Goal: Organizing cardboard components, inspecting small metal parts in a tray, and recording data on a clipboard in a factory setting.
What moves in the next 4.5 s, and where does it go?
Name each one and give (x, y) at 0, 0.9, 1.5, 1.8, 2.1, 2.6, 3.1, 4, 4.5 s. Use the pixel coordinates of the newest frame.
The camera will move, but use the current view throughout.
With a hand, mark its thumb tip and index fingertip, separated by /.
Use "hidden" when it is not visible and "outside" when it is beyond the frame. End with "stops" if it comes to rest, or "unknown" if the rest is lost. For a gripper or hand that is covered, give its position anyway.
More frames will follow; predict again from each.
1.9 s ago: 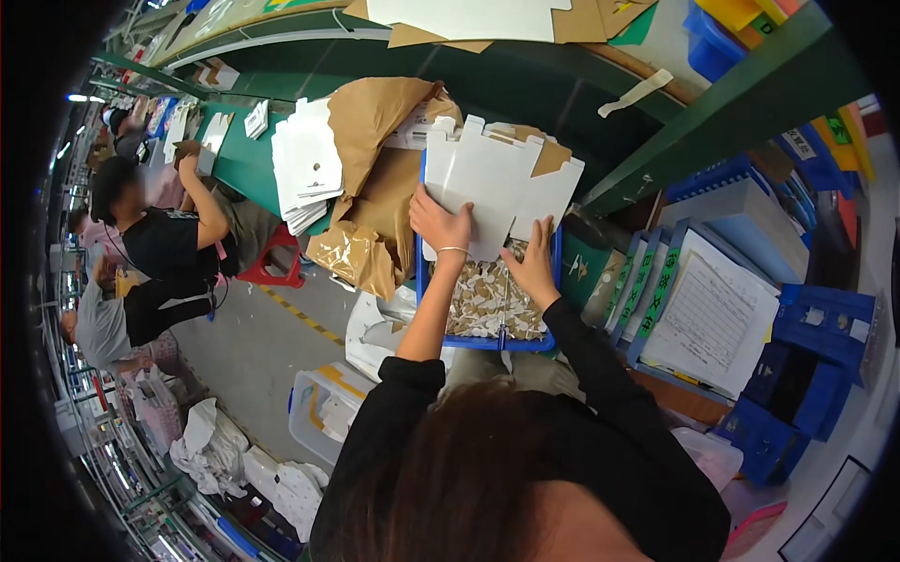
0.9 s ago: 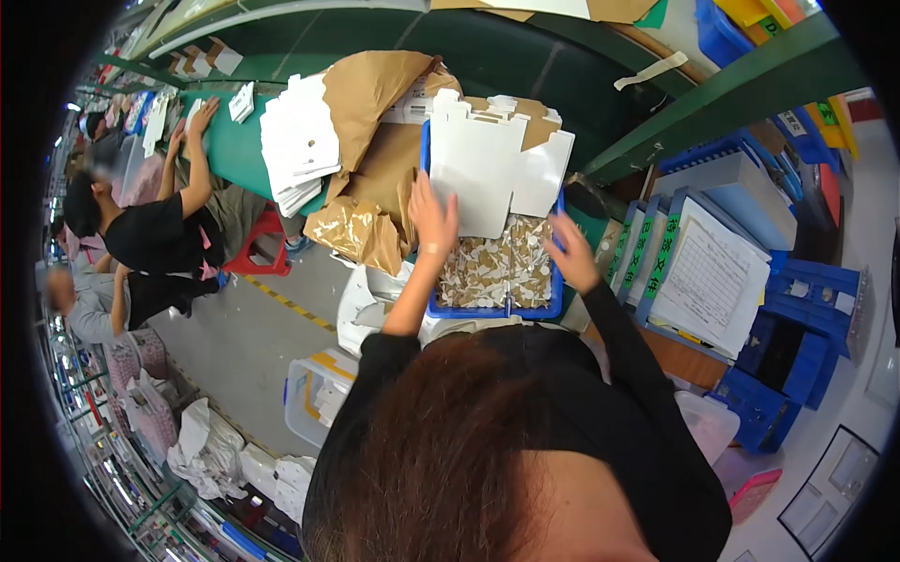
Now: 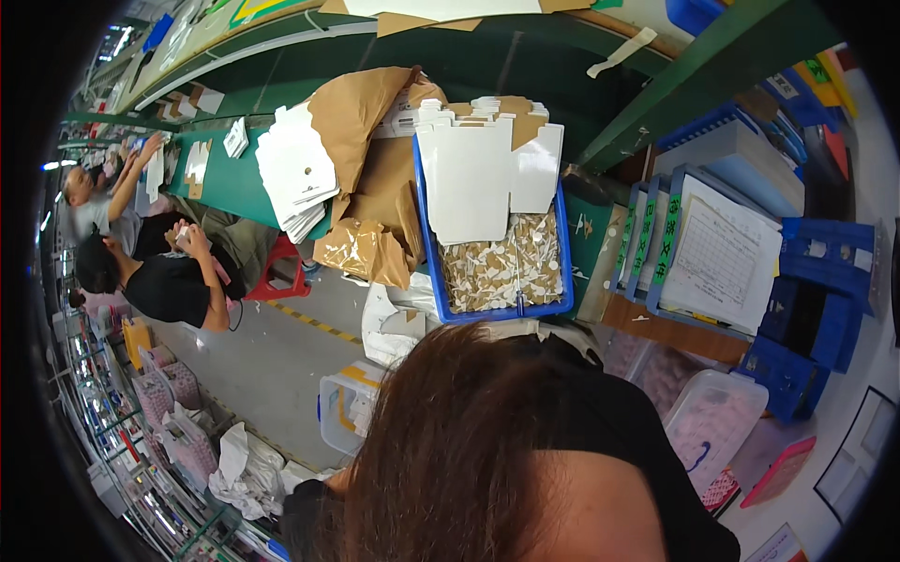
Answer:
stack of white cardboard box blanks: (487, 171) (487, 171) (491, 174) (493, 178) (488, 179) (493, 177) (494, 184) (488, 175) (447, 250)
left hand: (422, 393)/(427, 387) (414, 335)/(424, 332) (473, 157)/(437, 147) (478, 168)/(442, 161) (465, 171)/(430, 165) (474, 173)/(437, 162) (440, 204)/(394, 191) (441, 216)/(413, 199) (434, 276)/(410, 272)
right hand: (618, 419)/(616, 419) (626, 360)/(621, 357) (570, 293)/(571, 287) (571, 295)/(572, 288) (575, 275)/(578, 268) (553, 279)/(556, 262) (544, 193)/(556, 162) (538, 181)/(550, 158) (516, 296)/(511, 295)

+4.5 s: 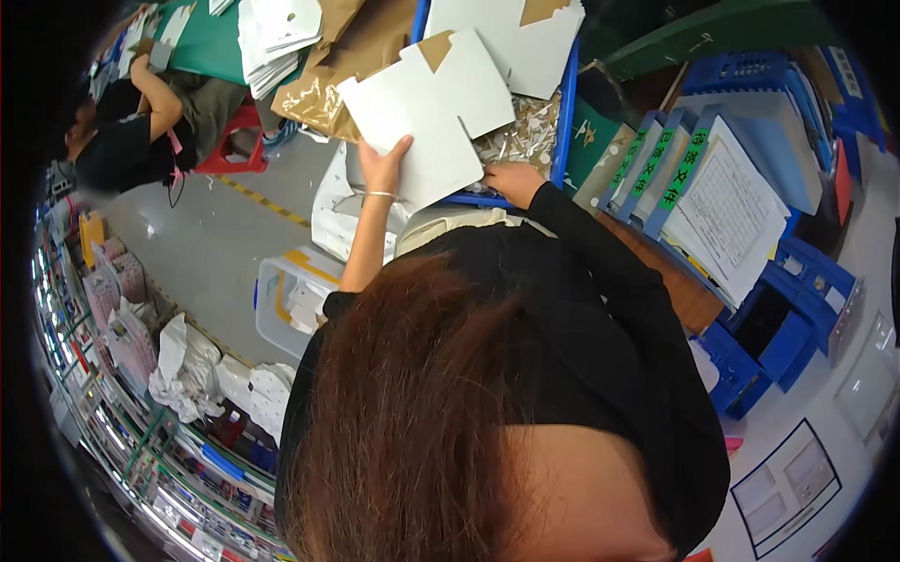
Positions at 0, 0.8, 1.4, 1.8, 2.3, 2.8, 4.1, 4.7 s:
stack of white cardboard box blanks: (429, 115) (467, 93) (463, 95) (461, 89) (479, 92) (481, 95) (484, 94) (511, 79)
blue-handled screwdriver: (487, 173) (563, 135) (514, 165) (499, 157) (528, 171) (520, 180) (541, 191) (554, 229)
left hand: (406, 141)/(379, 134) (446, 117)/(419, 111) (448, 115)/(419, 117) (446, 115)/(418, 115) (461, 113)/(433, 104) (462, 116)/(435, 106) (462, 112)/(439, 105) (488, 91)/(448, 73)
right hand: (495, 185)/(490, 182) (547, 116)/(548, 114) (513, 153)/(520, 167) (498, 150)/(504, 159) (521, 155)/(530, 167) (515, 170)/(527, 183) (530, 176)/(535, 188) (542, 206)/(547, 222)

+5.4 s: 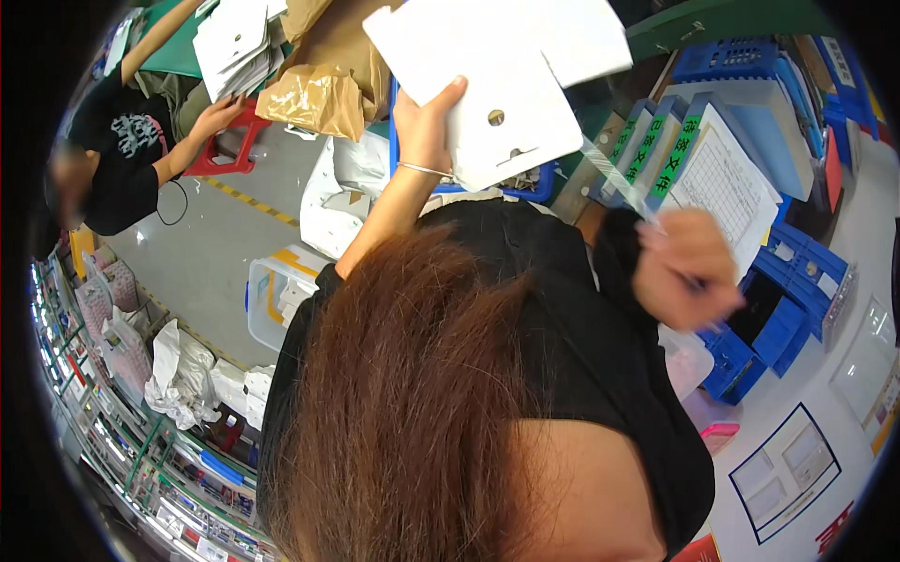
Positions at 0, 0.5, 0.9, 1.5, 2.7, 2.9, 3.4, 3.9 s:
stack of white cardboard box blanks: (492, 73) (275, 75) (200, 117) (198, 63) hidden hidden hidden hidden
stack of white cardboard box blanks: hidden hidden hidden hidden (481, 46) (482, 47) (493, 62) (488, 146)
blue-handled screwdriver: (658, 233) (658, 218) (618, 184) (582, 171) (563, 164) (586, 178) (581, 127) (561, 164)
left hand: (457, 88)/(436, 79) (264, 121)/(247, 131) (193, 143)/(177, 162) (184, 89)/(156, 102) (475, 18)/(429, 6) (470, 14)/(426, 3) (451, 68)/(428, 39) (441, 145)/(429, 123)
right hand: (713, 292)/(673, 275) (659, 189)/(632, 196) (595, 151)/(591, 165) (556, 150)/(582, 176) (543, 148)/(560, 160) (565, 155)/(579, 170) (564, 117)/(609, 88) (537, 157)/(545, 138)

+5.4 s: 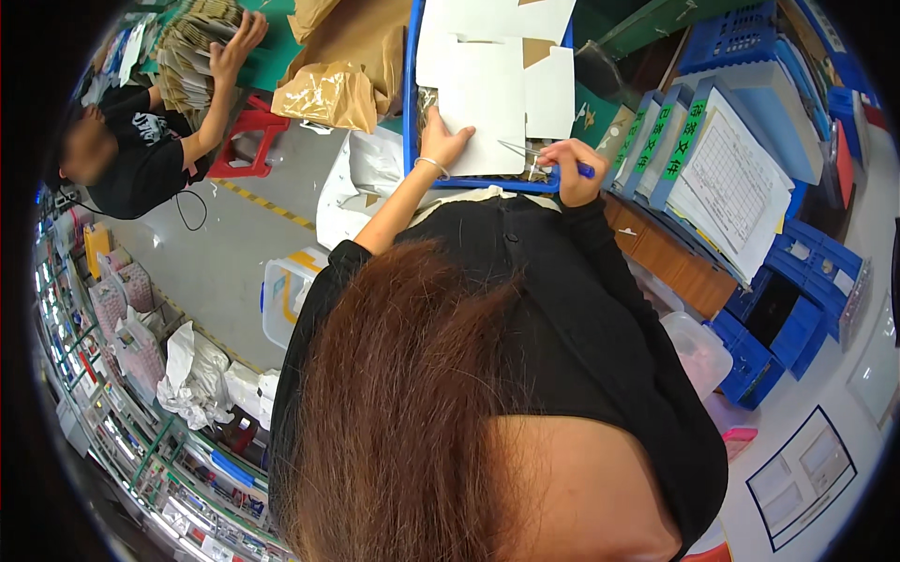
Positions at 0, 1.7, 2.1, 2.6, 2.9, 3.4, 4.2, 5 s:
stack of white cardboard box blanks: (499, 98) (500, 99) (489, 73) (564, 91) (459, 35) (214, 58) (273, 48) (273, 48)
blue-handled screwdriver: (557, 162) (558, 177) (693, 209) (581, 172) (534, 161) (530, 163) (526, 152) (547, 135)
left hand: (469, 129)/(441, 112) (474, 132)/(449, 116) (447, 121)/(443, 107) (483, 138)/(488, 111) (424, 108)/(406, 87) (217, 85)/(203, 103) (338, 7)/(325, 1) (480, 25)/(444, 9)
right hand: (560, 142)/(553, 161) (541, 163)/(544, 175) (668, 169)/(662, 173) (557, 132)/(543, 97) (525, 165)/(518, 141) (528, 162)/(525, 141) (519, 148)/(517, 134) (543, 131)/(541, 105)

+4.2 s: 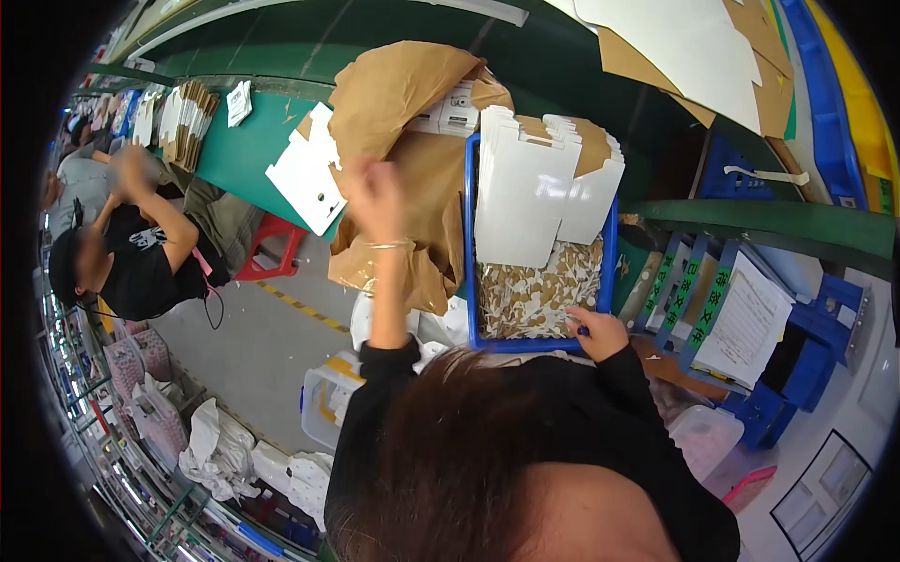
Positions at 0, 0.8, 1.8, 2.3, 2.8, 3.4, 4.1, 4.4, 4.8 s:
stack of white cardboard box blanks: hidden (559, 198) (556, 307) (551, 259) (549, 258) (554, 258) (558, 258) (538, 259) (614, 299)
blue-handled screwdriver: (579, 330) (597, 312) (629, 318) (647, 322) (602, 337) (612, 346) (588, 344) (693, 388) (643, 370)
left hand: (390, 172)/(374, 161) (535, 195)/(501, 178) (517, 300)/(503, 285) (528, 271)/(507, 262) (526, 269)/(503, 264) (530, 270)/(506, 265) (534, 273)/(510, 267) (513, 280)/(492, 269) (553, 331)/(553, 308)
right hand: (574, 327)/(571, 311) (593, 308)/(592, 284) (595, 311)/(601, 299) (640, 306)/(635, 302) (599, 324)/(604, 334) (603, 334)/(610, 347) (580, 336)/(590, 347) (697, 382)/(687, 387) (598, 326)/(583, 306)

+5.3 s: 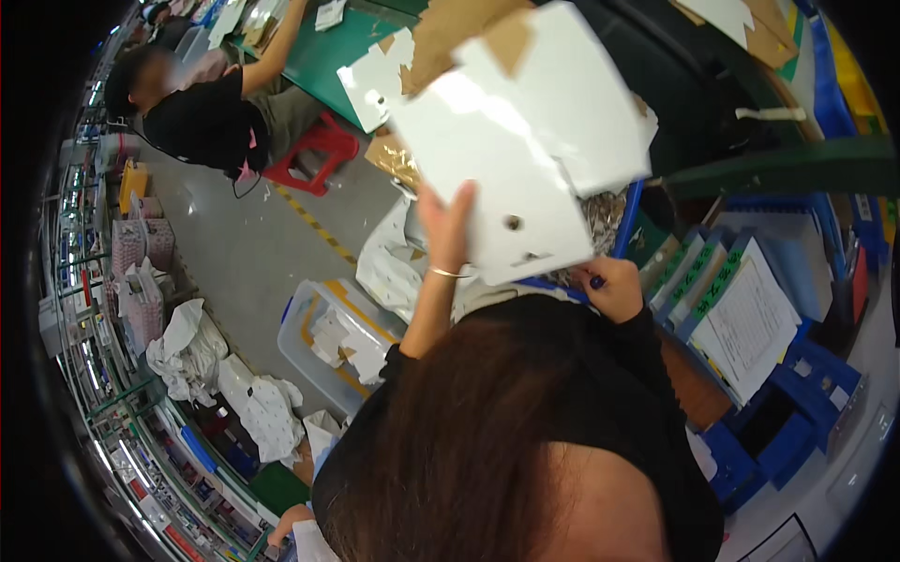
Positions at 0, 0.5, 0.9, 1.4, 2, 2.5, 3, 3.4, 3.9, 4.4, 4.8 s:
stack of white cardboard box blanks: (517, 140) (348, 66) (380, 81) (373, 80) stops
stack of white cardboard box blanks: hidden hidden hidden (582, 134) (590, 141) (583, 229) (580, 230) (596, 187) (568, 190) (564, 190) (560, 190)
blue-handled screwdriver: (591, 280) (590, 278) (590, 280) (585, 276) (616, 283) (642, 266) (629, 265) (663, 229) (620, 273) (585, 257) (579, 256)
left hand: (465, 188)/(454, 177) (326, 81)/(310, 89) (370, 95)/(344, 102) (570, 120)/(545, 96) (571, 138)/(545, 114) (543, 220)/(531, 196) (537, 225)/(531, 204) (538, 211)/(528, 188) (537, 206)/(517, 187) stops
right hand: (589, 281)/(582, 260) (591, 279)/(586, 259) (588, 281)/(586, 267) (583, 275)/(584, 260) (612, 279)/(616, 260) (617, 256)/(643, 230) (608, 255)/(623, 244) (647, 217)/(667, 208) (626, 258)/(620, 271) (583, 244)/(590, 258) (576, 248)/(581, 260)

